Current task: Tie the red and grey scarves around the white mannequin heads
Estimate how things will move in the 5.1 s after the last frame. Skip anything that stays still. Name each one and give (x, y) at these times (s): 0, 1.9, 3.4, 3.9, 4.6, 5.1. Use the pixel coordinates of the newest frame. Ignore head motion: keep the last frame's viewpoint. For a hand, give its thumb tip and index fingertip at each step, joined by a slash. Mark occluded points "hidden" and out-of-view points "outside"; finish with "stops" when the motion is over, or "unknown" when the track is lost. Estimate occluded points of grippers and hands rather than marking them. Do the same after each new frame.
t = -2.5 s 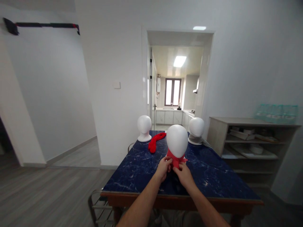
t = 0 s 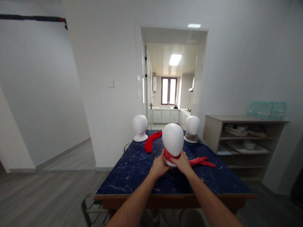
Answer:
white mannequin head: (173, 143) (204, 138) stops
white mannequin head: (140, 127) (140, 127) hidden hidden (167, 140) (171, 143)
coral red scarf: (172, 158) (202, 149) (204, 150) stops
left hand: (172, 169)/(166, 150) (171, 167)/(171, 161) unknown

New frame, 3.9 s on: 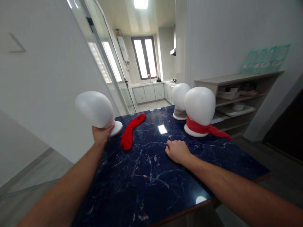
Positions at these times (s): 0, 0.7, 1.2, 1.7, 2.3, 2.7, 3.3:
white mannequin head: hidden (140, 137) (149, 142) stops
bright red scarf: (130, 130) (130, 130) (130, 130) (127, 137) (125, 139) (89, 143) (99, 191)
right hand: (167, 146)/(170, 148) (169, 145)/(170, 146) (168, 146)/(169, 148) (169, 142)/(170, 145) (170, 141)/(170, 144) (190, 128)/(187, 136) unknown

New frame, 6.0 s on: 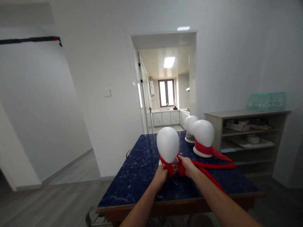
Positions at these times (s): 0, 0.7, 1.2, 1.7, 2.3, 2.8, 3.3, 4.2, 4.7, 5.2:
bright red scarf: (181, 166) (172, 164) (171, 165) (172, 166) (172, 169) (172, 170) (174, 173) (178, 168) (181, 162) (173, 165)
left hand: (173, 170)/(174, 167) (172, 168)/(173, 163) (174, 171)/(173, 163) (172, 169)/(171, 165) (170, 166)/(166, 163) (170, 166)/(164, 164) (170, 167)/(165, 163) (167, 169)/(163, 157) (166, 172)/(161, 156) (166, 171)/(164, 155)
right hand: (176, 156)/(176, 159) (171, 167)/(170, 169) (168, 171)/(169, 167) (174, 170)/(174, 165) (176, 175)/(172, 169) (173, 178)/(174, 182) (179, 185)/(178, 184) (205, 176)/(204, 173) (222, 156)/(218, 156) (170, 161)/(174, 149)

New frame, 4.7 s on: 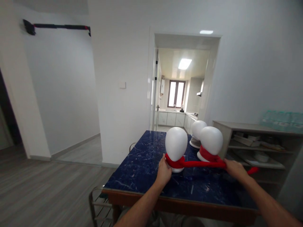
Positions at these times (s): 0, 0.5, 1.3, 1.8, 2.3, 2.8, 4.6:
white mannequin head: (176, 146) (177, 147) (222, 162) (257, 167) (233, 164) stops
bright red scarf: (184, 164) (176, 165) (216, 181) (249, 187) (232, 185) (236, 186) (236, 186)
left hand: (168, 170)/(165, 154) (168, 169)/(168, 154) (170, 168)/(171, 156) (171, 168)/(171, 157) (171, 168)/(171, 158) (171, 168)/(172, 158) (192, 178)/(193, 180)
right hand: (227, 167)/(223, 166) (174, 160)/(179, 150) (216, 176)/(219, 165) (246, 179)/(251, 169) (229, 178)/(228, 169) (240, 198)/(249, 185) (172, 179)/(170, 168)

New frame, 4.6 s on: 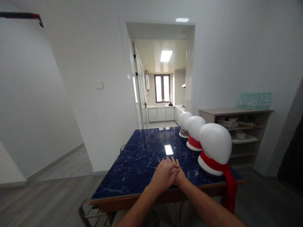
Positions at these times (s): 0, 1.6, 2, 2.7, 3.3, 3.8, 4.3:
white mannequin head: (215, 147) (215, 147) (215, 147) (213, 146) (177, 128) (155, 135) (156, 136)
bright red scarf: (218, 166) (218, 166) (218, 166) (219, 165) (184, 146) (163, 151) (166, 152)
left hand: (180, 168)/(182, 169) (175, 164)/(176, 163) (150, 157)/(151, 154) (150, 157)/(151, 155) (152, 158)/(153, 152) (155, 160)/(155, 150) (156, 161)/(158, 153)
right hand: (165, 172)/(161, 162) (161, 169)/(163, 159) (164, 165)/(162, 158) (207, 137)/(221, 123) (173, 124)/(185, 109) (148, 129)/(159, 119) (166, 131)/(167, 128)

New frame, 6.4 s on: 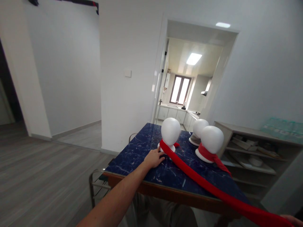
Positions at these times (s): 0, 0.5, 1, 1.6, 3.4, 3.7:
white mannequin head: (169, 134) (169, 134) (169, 134) (169, 134) (149, 120) (149, 119)
bright red scarf: hidden hidden (211, 188) (191, 176) (188, 177) (188, 177)
left hand: (164, 158)/(166, 153) (163, 153)/(161, 157) (164, 155)/(161, 159) (156, 147)/(156, 150) (151, 131)/(146, 126) (151, 131)/(147, 126)

